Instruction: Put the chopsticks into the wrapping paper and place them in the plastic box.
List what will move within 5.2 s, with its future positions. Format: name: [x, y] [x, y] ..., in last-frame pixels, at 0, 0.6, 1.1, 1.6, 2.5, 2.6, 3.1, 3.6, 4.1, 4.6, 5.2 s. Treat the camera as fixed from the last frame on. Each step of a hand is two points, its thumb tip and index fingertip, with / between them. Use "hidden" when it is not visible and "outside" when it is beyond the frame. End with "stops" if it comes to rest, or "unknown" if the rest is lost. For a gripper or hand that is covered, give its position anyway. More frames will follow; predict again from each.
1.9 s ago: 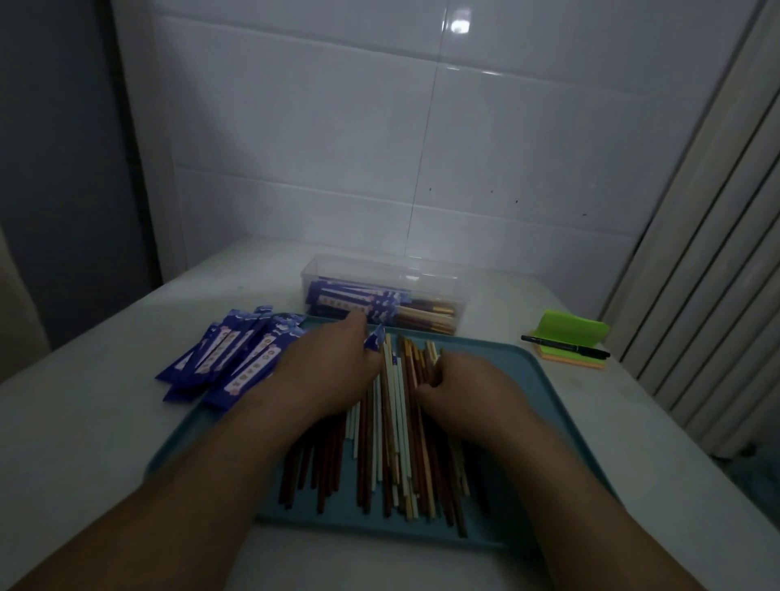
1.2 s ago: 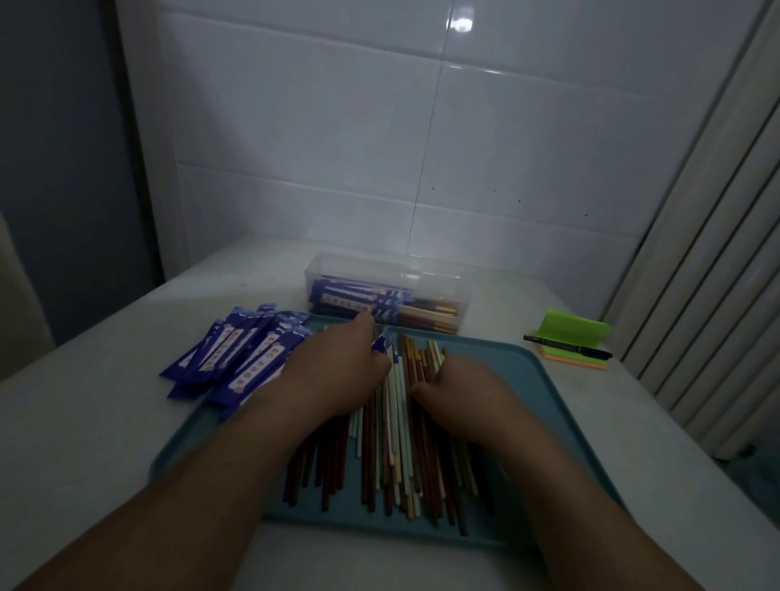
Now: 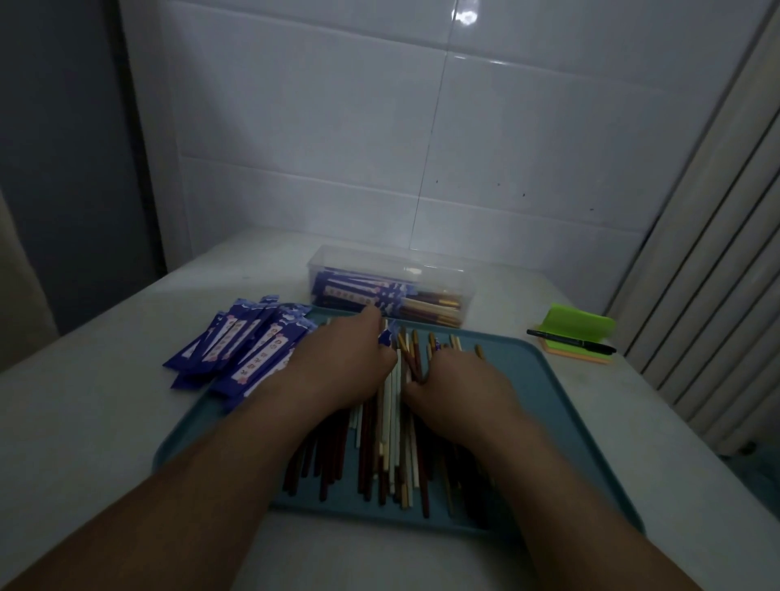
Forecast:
brown gold-tipped chopstick pair: [417, 372] [422, 366] [465, 345] [484, 323] [496, 326] [498, 323] [505, 318] [509, 318] [539, 321] [535, 318] [507, 319]
blue paper chopstick sleeve: [386, 335] [387, 338] [411, 329] [405, 331] [416, 334] [413, 331] [405, 326] [401, 326] [410, 338] [405, 338] [411, 345]
left hand: [386, 343]/[376, 343] [389, 343]/[377, 343] [426, 333]/[408, 353] [424, 348]/[414, 356] [438, 356]/[430, 363] [436, 349]/[425, 362] [417, 338]/[405, 352] [421, 333]/[409, 348] [431, 345]/[417, 342] [427, 349]/[419, 342] [435, 361]/[427, 343]
right hand: [411, 377]/[431, 391] [411, 380]/[430, 396] [472, 321]/[468, 337] [475, 314]/[464, 327] [477, 309]/[474, 327] [477, 302]/[476, 326] [487, 294]/[480, 318] [490, 287]/[475, 319] [532, 294]/[515, 317] [528, 290]/[511, 318] [493, 287]/[470, 315]

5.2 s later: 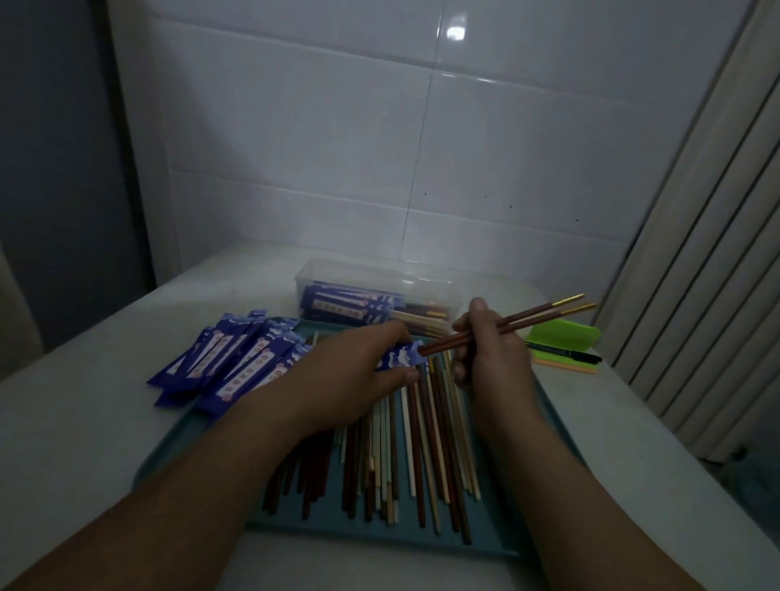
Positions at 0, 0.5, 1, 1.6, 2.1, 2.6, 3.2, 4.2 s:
brown gold-tipped chopstick pair: [490, 330] [448, 339] [419, 344] [407, 344] [427, 325] [397, 275] [384, 300] [384, 300]
blue paper chopstick sleeve: [395, 358] [394, 352] [391, 351] [387, 351] [382, 318] [356, 279] [350, 294] [350, 294]
left hand: [420, 373]/[413, 355] [414, 365]/[403, 348] [386, 356]/[399, 339] [382, 352]/[395, 334] [367, 317]/[368, 276] [308, 297]/[314, 271] [329, 309]/[334, 296] [393, 355]/[396, 353]
right hand: [476, 299]/[454, 327] [477, 304]/[449, 323] [507, 304]/[485, 320] [481, 308]/[452, 336] [488, 325]/[483, 326] [451, 268]/[442, 275] [443, 278]/[440, 282] [465, 368]/[481, 391]

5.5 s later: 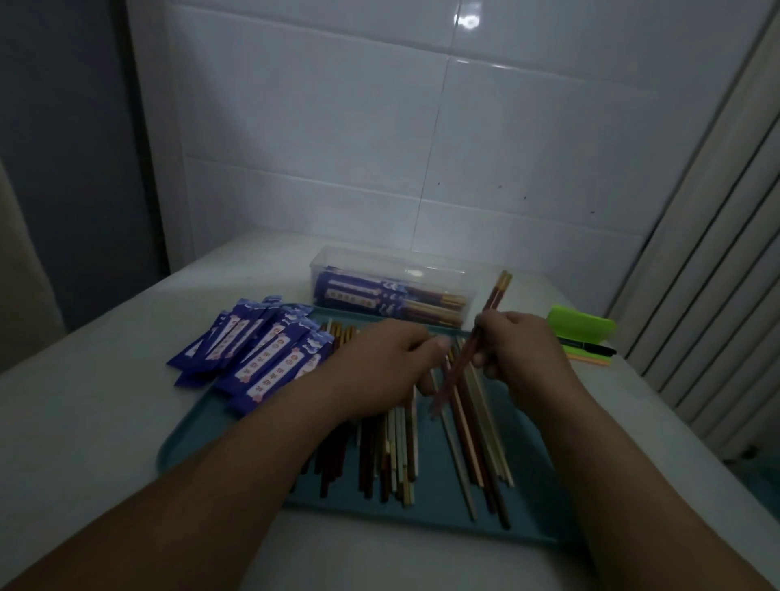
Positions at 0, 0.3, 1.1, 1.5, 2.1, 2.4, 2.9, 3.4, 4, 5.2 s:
brown gold-tipped chopstick pair: [470, 345] [475, 328] [495, 324] [491, 324] [513, 321] [521, 320] [512, 321] [504, 322] [515, 323] [530, 313]
blue paper chopstick sleeve: [280, 372] [280, 372] [319, 352] [337, 343] [407, 345] [409, 344] [378, 299] [423, 304] [391, 319] [413, 340]
left hand: [445, 334]/[436, 366] [429, 327]/[431, 348] [348, 348]/[326, 334] [335, 341]/[327, 343] [418, 357]/[410, 344] [422, 355]/[411, 347] [366, 247]/[391, 254] [370, 290]/[377, 282] [392, 283]/[385, 292] [429, 352]/[423, 329]
right hand: [481, 321]/[472, 340] [483, 315]/[473, 324] [472, 317]/[459, 326] [469, 318]/[453, 328] [487, 318]/[475, 324] [495, 316]/[484, 322] [490, 317]/[475, 324] [483, 312]/[463, 319] [487, 318]/[472, 323] [510, 303]/[495, 315]

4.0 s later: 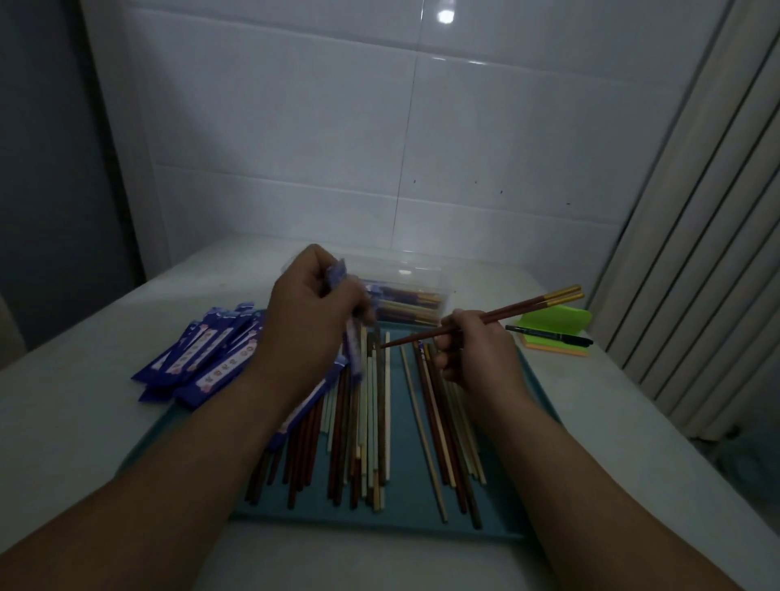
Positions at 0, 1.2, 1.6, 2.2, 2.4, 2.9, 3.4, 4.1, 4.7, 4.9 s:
brown gold-tipped chopstick pair: [481, 319] [494, 308] [449, 319] [415, 331] [400, 336] [394, 340] [386, 337] [412, 287] [368, 264] [370, 283]
blue paper chopstick sleeve: [349, 323] [375, 342] [382, 342] [381, 339] [381, 340] [381, 346] [373, 342] [368, 280] [333, 266] [333, 279]
left hand: [353, 285]/[345, 295] [397, 352]/[390, 330] [403, 352]/[398, 327] [389, 341]/[382, 333] [386, 341]/[383, 331] [387, 347]/[384, 334] [380, 341]/[376, 329] [270, 261]/[279, 259] [283, 267]/[290, 271] [287, 269]/[293, 272]
right hand: [455, 315]/[441, 321] [477, 299]/[461, 312] [418, 310]/[399, 325] [439, 302]/[424, 322] [488, 292]/[467, 312] [453, 298]/[431, 324] [448, 305]/[430, 337] [476, 283]/[472, 290] [432, 261]/[427, 265] [434, 258]/[437, 269]

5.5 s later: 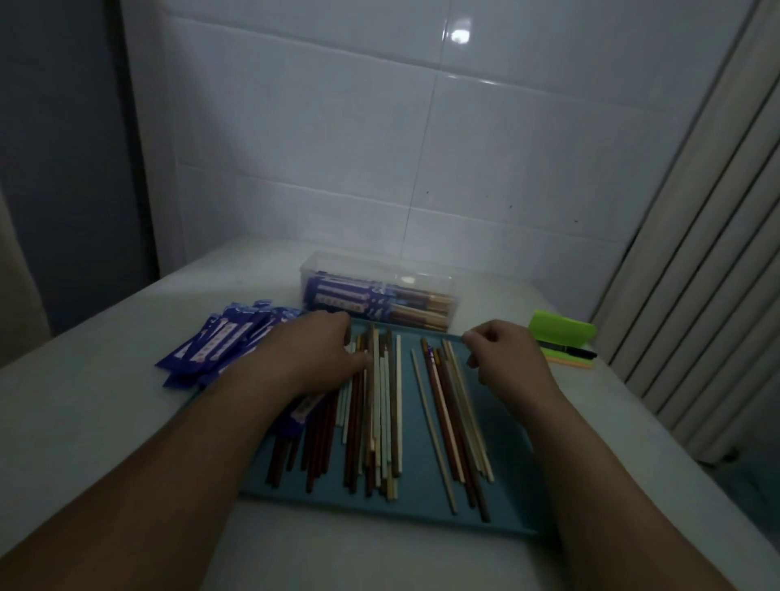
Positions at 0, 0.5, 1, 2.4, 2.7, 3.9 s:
brown gold-tipped chopstick pair: [452, 420] [452, 420] [451, 416] [422, 382] [458, 366] [466, 331]
blue paper chopstick sleeve: [306, 406] [335, 366] [364, 327] [377, 318] [383, 316] [397, 337]
left hand: [372, 353]/[344, 345] [361, 353]/[339, 357] [365, 326]/[353, 335] [377, 334]/[371, 340] [392, 327]/[386, 343] [423, 363]/[415, 369]
right hand: [468, 332]/[465, 346] [440, 378]/[447, 377] [434, 383]/[450, 395] [411, 374]/[426, 384] [451, 342]/[448, 369] [458, 315]/[449, 334]

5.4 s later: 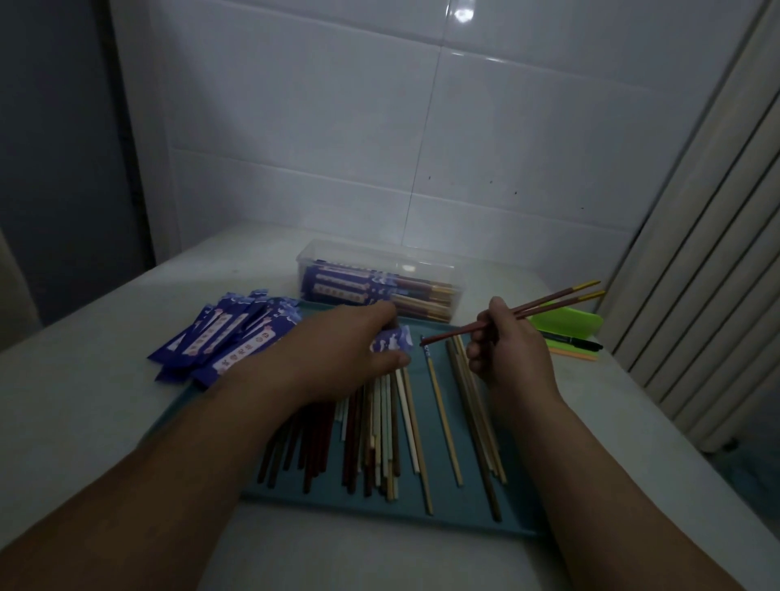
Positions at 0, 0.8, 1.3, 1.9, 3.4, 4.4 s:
brown gold-tipped chopstick pair: [512, 313] [504, 302] [496, 301] [435, 331] [413, 310] [386, 279]
blue paper chopstick sleeve: [389, 341] [394, 340] [412, 335] [388, 357] [371, 306] [349, 271]
left hand: [412, 354]/[388, 345] [415, 362]/[376, 354] [420, 332]/[409, 344] [408, 338]/[402, 354] [373, 301]/[372, 265] [317, 264]/[315, 248]
right hand: [494, 301]/[478, 320] [486, 286]/[474, 305] [461, 291]/[453, 313] [464, 296]/[451, 317] [485, 312]/[477, 313] [440, 271]/[442, 275]

